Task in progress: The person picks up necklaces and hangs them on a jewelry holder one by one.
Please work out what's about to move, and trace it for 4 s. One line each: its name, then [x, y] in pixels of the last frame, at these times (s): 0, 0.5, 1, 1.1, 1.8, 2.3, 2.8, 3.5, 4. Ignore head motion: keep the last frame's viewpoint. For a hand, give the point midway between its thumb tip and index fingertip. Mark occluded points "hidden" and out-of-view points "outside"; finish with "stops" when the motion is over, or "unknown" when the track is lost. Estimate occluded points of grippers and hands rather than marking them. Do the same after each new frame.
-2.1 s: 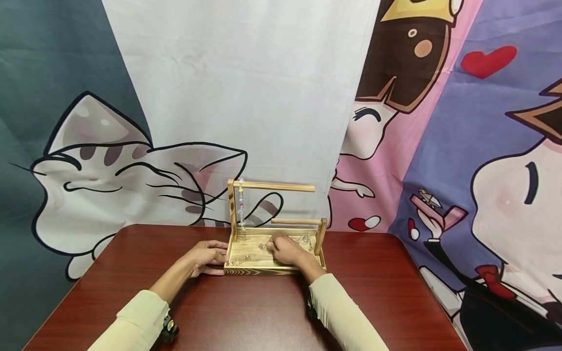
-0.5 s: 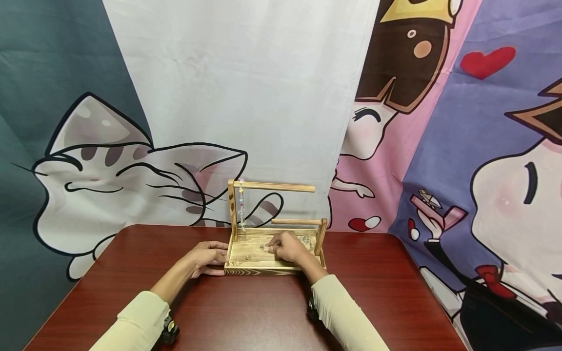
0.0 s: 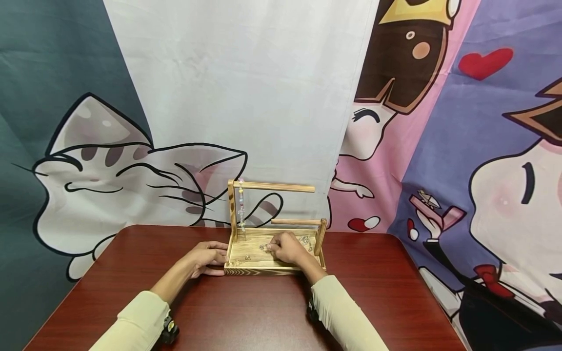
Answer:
thin chain necklace with dark charms: [266, 249] [268, 249] [271, 251] [271, 251] [273, 246] [277, 243] [285, 239] [297, 225] [304, 209]
right hand: [267, 251] [267, 246] [268, 241] [268, 240] [269, 229] [279, 216] [288, 209] [299, 194] [306, 181]

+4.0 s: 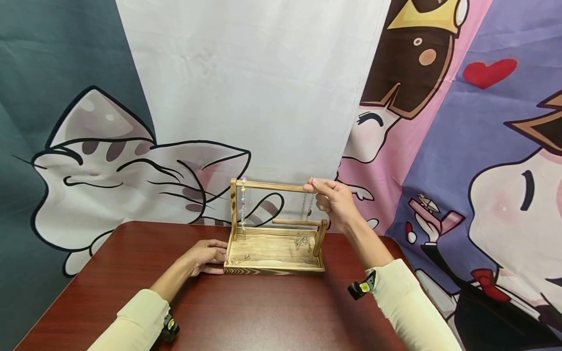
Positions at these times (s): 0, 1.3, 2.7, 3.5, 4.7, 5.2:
thin chain necklace with dark charms: [307, 210] [328, 173] [320, 182] [307, 190] [281, 198] [269, 202]
right hand: [310, 182] [335, 138] [326, 149] [309, 156] [280, 165] [268, 169]

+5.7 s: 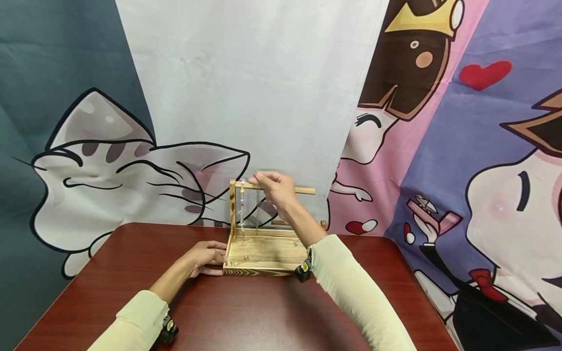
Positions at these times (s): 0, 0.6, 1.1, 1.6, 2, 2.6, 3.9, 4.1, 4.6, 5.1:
right hand: [253, 174] [250, 187] [251, 193] [253, 196] [257, 197] [265, 200] [269, 217] [269, 220] [271, 228] [275, 235]

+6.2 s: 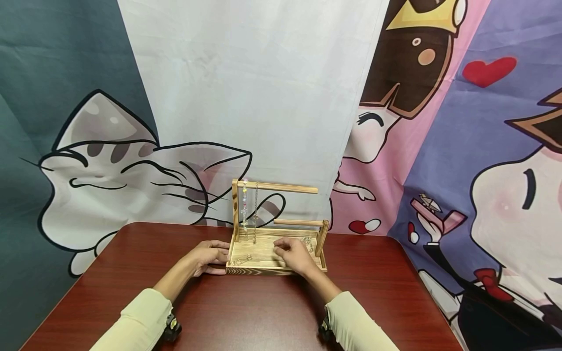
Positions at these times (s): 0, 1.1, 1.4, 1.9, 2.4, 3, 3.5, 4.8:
thin silver chain necklace with small beads: [307, 241] [305, 242] [304, 242] [300, 241] [289, 243] [275, 244] [276, 245] [270, 248]
right hand: [273, 248] [286, 243] [285, 245] [277, 249] [258, 251] [241, 257] [249, 257] [267, 252]

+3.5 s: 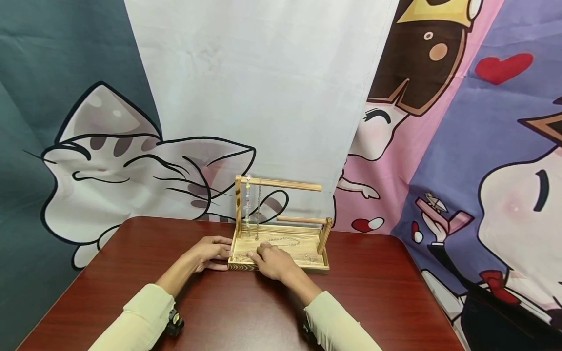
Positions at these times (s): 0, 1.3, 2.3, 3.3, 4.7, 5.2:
right hand: [251, 254] [269, 249] [276, 247] [279, 243] [279, 242] [280, 238]

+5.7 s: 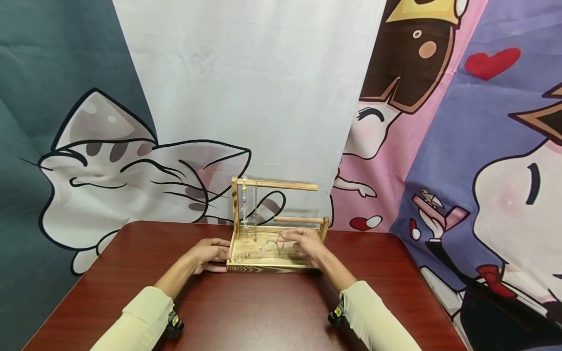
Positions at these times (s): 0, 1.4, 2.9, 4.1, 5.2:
thin silver chain necklace with small beads: [274, 245] [295, 236] [319, 192] [311, 201] [293, 208]
right hand: [280, 236] [300, 208] [328, 158] [317, 168] [295, 179]

